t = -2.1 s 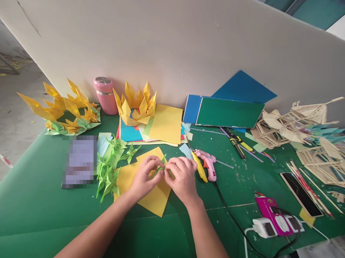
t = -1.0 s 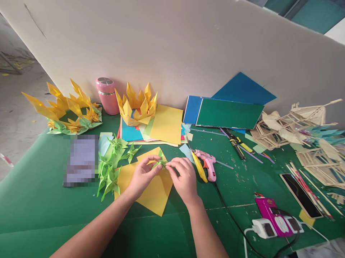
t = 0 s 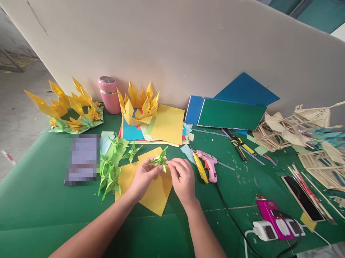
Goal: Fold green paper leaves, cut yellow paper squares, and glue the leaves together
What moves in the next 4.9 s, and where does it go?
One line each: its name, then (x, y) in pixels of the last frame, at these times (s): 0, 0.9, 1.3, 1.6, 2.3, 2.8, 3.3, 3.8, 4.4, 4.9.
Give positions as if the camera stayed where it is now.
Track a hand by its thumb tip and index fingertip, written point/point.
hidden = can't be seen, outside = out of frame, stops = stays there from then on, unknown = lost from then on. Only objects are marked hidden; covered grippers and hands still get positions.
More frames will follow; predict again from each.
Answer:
green folded paper leaf: (161, 160) (163, 159) (170, 159) (168, 160) (166, 162) (166, 163) (165, 164) (163, 160) stops
left hand: (164, 165)/(158, 161) (168, 169)/(162, 165) (167, 168)/(164, 167) (164, 165)/(162, 163) (166, 167)/(162, 166) (166, 168)/(163, 169) (161, 160)/(160, 159) stops
right hand: (171, 164)/(165, 164) (167, 165)/(166, 166) (170, 164)/(168, 165) (165, 165)/(162, 164) (165, 166)/(162, 166) (165, 167)/(164, 168) (172, 165)/(167, 167) stops

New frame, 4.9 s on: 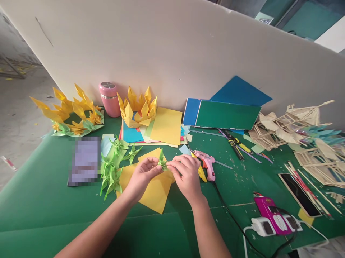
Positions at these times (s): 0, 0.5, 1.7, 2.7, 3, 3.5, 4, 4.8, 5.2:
green folded paper leaf: (162, 161) (167, 148) (171, 150) stops
green folded paper leaf: (132, 154) (134, 151) (142, 151) (149, 162) (151, 163) (153, 164) (153, 165) (152, 163) (149, 159)
pink hot glue gun: (206, 161) (206, 161) (205, 159) (184, 167) (179, 167) (178, 169) (181, 168) (194, 160) (199, 157)
yellow utility knife: (200, 169) (200, 169) (200, 169) (200, 169) (200, 169) (200, 169) (200, 169) (200, 169) (213, 166)
left hand: (163, 165)/(158, 161) (136, 153)/(137, 151) (138, 156)/(144, 149) (154, 168)/(152, 159) (156, 167)/(153, 160) (157, 168)/(154, 162) (155, 169)/(154, 163) (154, 167)/(153, 160) (151, 162)/(150, 157)
right hand: (170, 163)/(167, 166) (176, 147)/(171, 148) (203, 154)/(206, 158) (180, 174)/(177, 171) (174, 173)/(172, 170) (173, 173)/(170, 173) (176, 172)/(174, 174) (190, 165)/(192, 163) (197, 160)/(196, 157)

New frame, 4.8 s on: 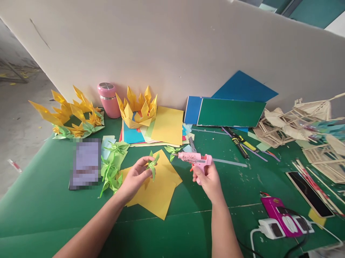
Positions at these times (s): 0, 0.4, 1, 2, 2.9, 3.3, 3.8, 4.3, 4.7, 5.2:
green folded paper leaf: (153, 164) (149, 161) (149, 162) (156, 171) (158, 172) (159, 170) (160, 173) (159, 170) (158, 170) (160, 172)
yellow utility knife: (194, 148) (217, 167) (212, 153) stops
left hand: (155, 168)/(154, 162) (152, 163)/(150, 158) (152, 163)/(151, 159) (160, 173)/(161, 170) (159, 178)/(160, 168) (160, 176)/(160, 164) (160, 179)/(165, 166) (159, 176)/(162, 166) (158, 176)/(161, 166) (162, 177)/(163, 168)
right hand: (193, 165)/(195, 163) (200, 160)/(198, 156) (201, 166)/(208, 170) (165, 177)/(163, 162) (166, 172)/(162, 173) (167, 172)/(165, 174) (167, 174)/(164, 177) (165, 174)/(164, 175) (164, 173)/(163, 176) (168, 169)/(166, 175)

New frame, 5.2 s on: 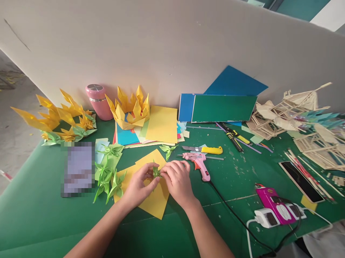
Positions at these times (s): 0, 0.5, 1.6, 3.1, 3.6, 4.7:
green folded paper leaf: (156, 172) (155, 171) (157, 171) (159, 170) (158, 166) (153, 143)
left hand: (158, 177)/(158, 168) (157, 175)/(156, 167) (160, 176)/(158, 168) (161, 174)/(156, 165) (156, 170)/(152, 163) (120, 188)/(125, 180)
right hand: (163, 169)/(162, 175) (163, 169)/(162, 175) (161, 172)/(161, 176) (169, 169)/(167, 173) (168, 169)/(166, 161) (197, 161)/(201, 162)

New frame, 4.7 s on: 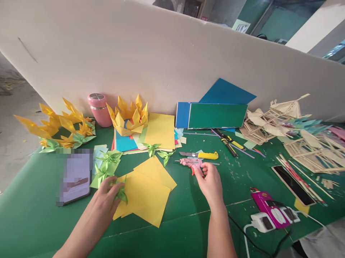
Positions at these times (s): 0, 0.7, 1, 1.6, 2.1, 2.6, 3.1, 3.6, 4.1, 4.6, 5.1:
green folded paper leaf: (121, 192) (147, 175) (148, 176) (149, 177) (150, 178) (151, 177) (150, 177) (151, 179) (149, 177) (150, 177) (151, 180)
pink hot glue gun: (194, 164) (197, 160) (189, 160) (179, 172) (176, 174) (176, 173) (178, 172) (181, 170) (192, 162) (183, 166) (188, 167)
left hand: (118, 195)/(124, 187) (149, 181)/(142, 166) (150, 181)/(149, 174) (154, 179)/(150, 174) (154, 182)/(151, 176) (154, 182)/(151, 175) (154, 182)/(152, 175) (153, 183)/(153, 177) (153, 181)/(150, 175) (153, 181)/(151, 176) (153, 183)/(153, 179)
right hand: (194, 167)/(198, 167) (200, 165)/(200, 167) (188, 167)/(187, 170) (171, 178)/(174, 179) (176, 179)/(177, 184) (180, 179)/(178, 182) (181, 178)/(179, 180) (178, 174)/(181, 169) (193, 165)/(198, 171) (176, 175)/(184, 173) (160, 182)/(158, 181)

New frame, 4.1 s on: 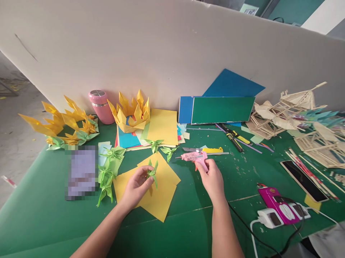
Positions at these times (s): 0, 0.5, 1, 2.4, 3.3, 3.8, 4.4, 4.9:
green folded paper leaf: (153, 173) (153, 173) (154, 176) (155, 179) (154, 182) (154, 183) (153, 184) (156, 179)
pink hot glue gun: (196, 158) (187, 161) (192, 163) stops
left hand: (156, 177)/(153, 171) (157, 176)/(154, 171) (157, 178)/(157, 175) (159, 180)/(158, 176) (156, 180)/(156, 181) (157, 183)/(157, 182) (155, 182)/(156, 183) (157, 184)/(159, 175)
right hand: (197, 161)/(202, 167) (180, 171)/(188, 169) (163, 178)/(161, 177) (164, 179)/(159, 174) (163, 177)/(155, 174) (162, 178)/(155, 176) (161, 179)/(159, 183) (163, 178)/(161, 181)

